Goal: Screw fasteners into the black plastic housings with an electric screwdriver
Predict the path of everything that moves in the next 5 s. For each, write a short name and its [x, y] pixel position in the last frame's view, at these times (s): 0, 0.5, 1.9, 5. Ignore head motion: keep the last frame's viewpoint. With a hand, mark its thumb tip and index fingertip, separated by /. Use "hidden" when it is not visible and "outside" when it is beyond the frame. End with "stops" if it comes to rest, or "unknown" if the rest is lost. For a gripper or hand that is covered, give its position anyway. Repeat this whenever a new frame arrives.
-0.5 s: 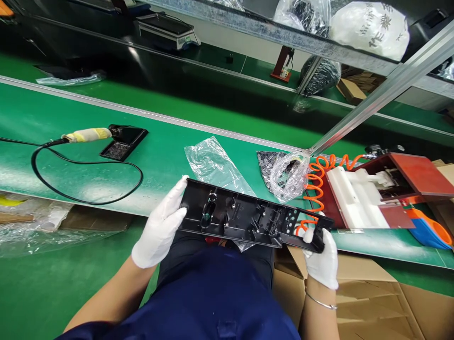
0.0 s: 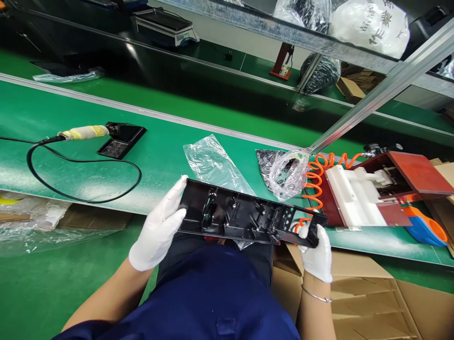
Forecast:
long black plastic housing: [247, 217] [241, 222] [241, 228] [230, 211]
left hand: [188, 208]/[184, 181] [186, 219]/[181, 188] [191, 232]/[184, 202] [153, 187]/[157, 165]
right hand: [316, 224]/[309, 232] [311, 220]/[302, 227] [312, 219]/[303, 220] [329, 244]/[301, 250]

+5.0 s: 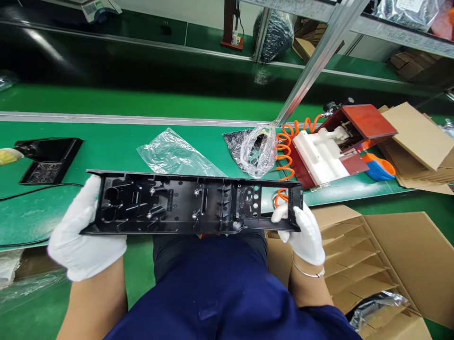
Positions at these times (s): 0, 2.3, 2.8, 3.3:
long black plastic housing: [195, 204] [157, 247] [157, 256] [201, 208]
right hand: [295, 207]/[276, 219] [278, 196]/[269, 216] [283, 198]/[272, 214] [303, 236]/[297, 195]

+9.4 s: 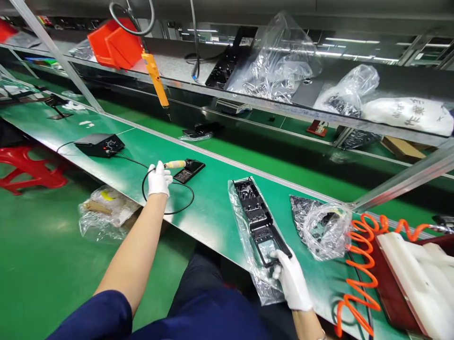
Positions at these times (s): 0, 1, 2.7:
long black plastic housing: [259, 219] [250, 226] [254, 205]
corded soldering iron with yellow taped handle: [172, 165] [262, 200] hidden
left hand: [161, 160]/[163, 164] [260, 208]/[263, 188] [245, 192]/[247, 186]
right hand: [277, 248]/[275, 250] [251, 210]/[247, 204] unknown

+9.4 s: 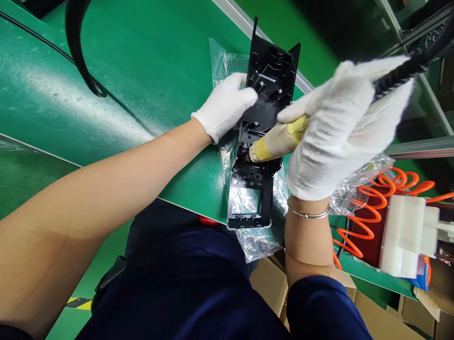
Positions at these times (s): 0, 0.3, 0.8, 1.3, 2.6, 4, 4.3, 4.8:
right hand: [350, 52]/[313, 92] [340, 50]/[317, 89] [336, 40]/[317, 88] [336, 45]/[316, 85] [336, 48]/[313, 83] [328, 54]/[307, 87] [330, 53]/[303, 85] [329, 55]/[300, 83]

